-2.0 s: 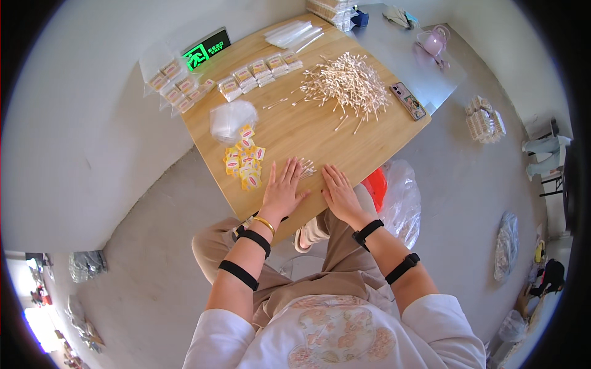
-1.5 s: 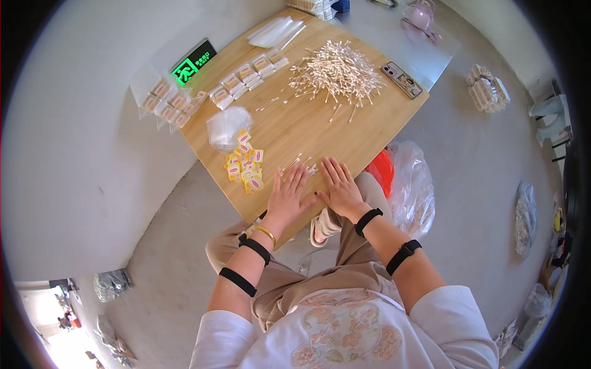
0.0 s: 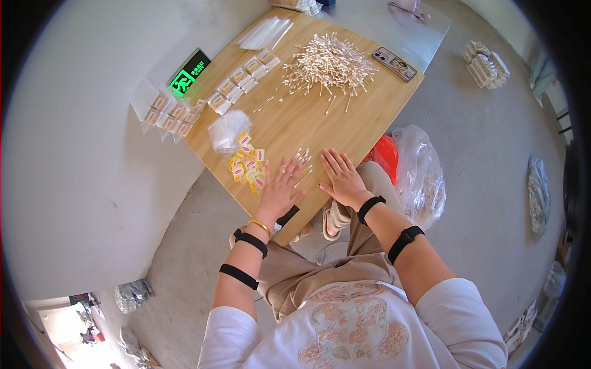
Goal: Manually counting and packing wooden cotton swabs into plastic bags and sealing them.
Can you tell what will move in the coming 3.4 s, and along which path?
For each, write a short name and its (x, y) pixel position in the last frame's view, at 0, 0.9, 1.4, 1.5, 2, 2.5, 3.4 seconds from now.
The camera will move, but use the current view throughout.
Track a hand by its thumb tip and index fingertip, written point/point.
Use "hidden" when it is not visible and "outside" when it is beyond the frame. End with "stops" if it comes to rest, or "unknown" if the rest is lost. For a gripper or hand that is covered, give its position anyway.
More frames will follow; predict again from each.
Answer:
small bunch of wooden cotton swabs: (300, 161) (303, 164) (302, 168) (301, 171) (299, 177) (303, 177) (305, 173)
left hand: (305, 192)/(301, 164) (314, 180)/(296, 153) (306, 185)/(279, 166) (305, 191)/(278, 175) unknown

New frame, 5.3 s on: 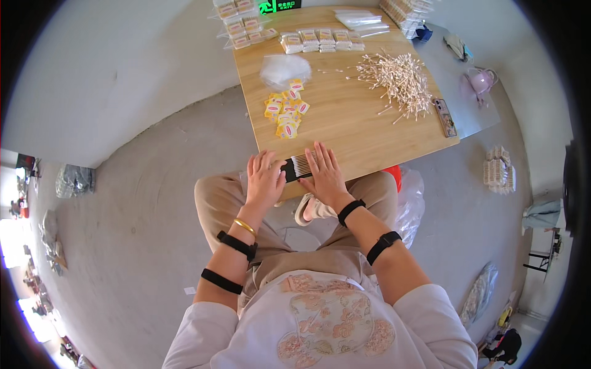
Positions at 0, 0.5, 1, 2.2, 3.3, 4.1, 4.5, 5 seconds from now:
left hand: (282, 175)/(282, 163) (287, 176)/(290, 164) (286, 178)/(290, 166) (285, 177)/(290, 158) (285, 181)/(290, 164) (285, 185)/(291, 169) (284, 186)/(291, 171) (274, 171)/(266, 162)

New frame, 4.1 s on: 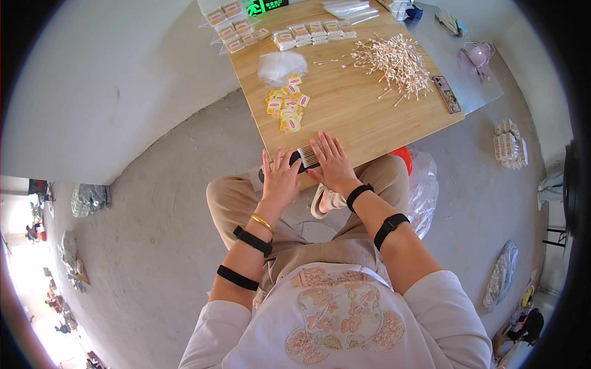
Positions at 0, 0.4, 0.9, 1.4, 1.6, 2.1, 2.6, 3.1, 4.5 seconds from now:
small bunch of wooden cotton swabs: (309, 156) (309, 156) (310, 156) (300, 160) (300, 161) (296, 163) (293, 165) (285, 168) hidden
clear bag of cotton swabs with yellow label: hidden hidden (281, 169) (275, 170) (278, 171) (272, 174) (270, 174) (268, 176) (284, 171)
left hand: (295, 178)/(298, 162) (294, 180)/(299, 164) (282, 166)/(274, 158) (258, 156)/(265, 169) (255, 158)/(269, 166) (254, 161)/(270, 167) (252, 162)/(267, 166) (247, 161)/(260, 168) (254, 161)/(268, 168)
right hand: (307, 171)/(313, 140) (307, 171)/(313, 139) (307, 170)/(314, 139) (301, 172)/(305, 145) (302, 173)/(302, 147) (301, 174)/(300, 150) (297, 175)/(295, 151) (290, 178)/(288, 153) (294, 181)/(300, 148)

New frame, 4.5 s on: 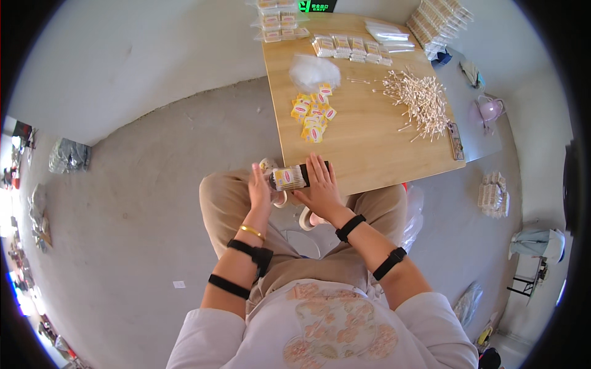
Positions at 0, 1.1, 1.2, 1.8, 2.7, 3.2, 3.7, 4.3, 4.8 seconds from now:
clear bag of cotton swabs with yellow label: (287, 178) (272, 176) (272, 176) (262, 174) (263, 150) (314, 184) (329, 178) (320, 175) (316, 172)
left hand: (257, 161)/(269, 171) (280, 173)/(274, 172) (280, 173)/(274, 171) (270, 172)/(265, 169) (268, 152)/(268, 144) (316, 196)/(312, 164) (327, 187)/(329, 174) (312, 169)/(315, 165) (311, 168)/(308, 167)
right hand: (296, 191)/(309, 159) (295, 180)/(287, 177) (294, 180)/(286, 177) (282, 182)/(277, 177) (295, 157)/(296, 156) (338, 188)/(341, 184) (341, 187)/(340, 176) (330, 172)/(328, 164) (325, 167)/(325, 164)

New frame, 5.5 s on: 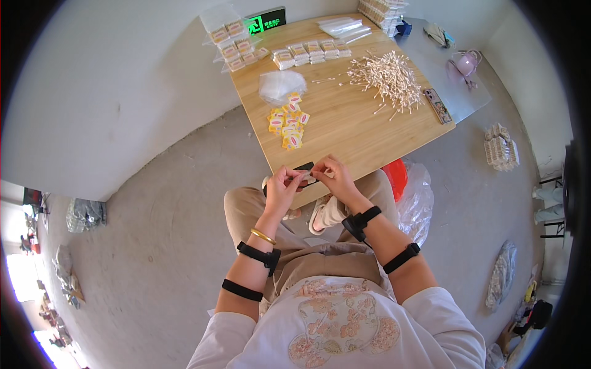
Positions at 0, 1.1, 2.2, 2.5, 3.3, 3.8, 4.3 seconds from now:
clear bag of cotton swabs with yellow label: (301, 179) (300, 183) (306, 184) (305, 177) (318, 185) (313, 161) (350, 160)
left hand: (301, 175)/(299, 176) (302, 177)/(296, 179) (309, 181)/(298, 174) (315, 188)/(303, 164) (316, 193)/(316, 175) (311, 183)/(292, 151) (340, 216)/(317, 152)
right hand: (312, 175)/(314, 171) (304, 179)/(311, 176) (314, 176)/(316, 173) (316, 176)/(318, 173) (319, 166)/(326, 173) (337, 140)/(325, 157) (349, 139)/(308, 145)

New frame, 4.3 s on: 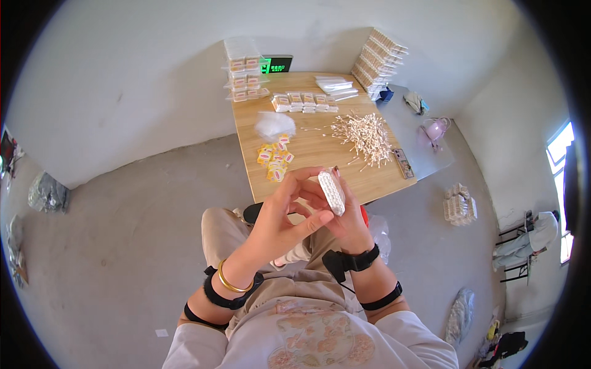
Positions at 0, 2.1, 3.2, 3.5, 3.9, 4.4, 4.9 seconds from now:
clear bag of cotton swabs with yellow label: (331, 192) (349, 117) (284, 101) stops
empty clear plastic bag: (275, 125) (275, 125) (268, 126) (272, 114) (288, 135) (316, 176) (317, 178)
left hand: (332, 220)/(320, 171) (324, 195)/(323, 175) (326, 202)/(324, 187) (324, 200)/(322, 183) (279, 159)/(295, 162) (302, 175)/(304, 178) (304, 178)/(295, 183)
right hand: (339, 170)/(305, 171) (354, 121)/(355, 124) (265, 129)/(266, 125) (276, 114)/(279, 114) (304, 149)/(305, 148) (316, 177)/(318, 177) (306, 189)/(314, 190)

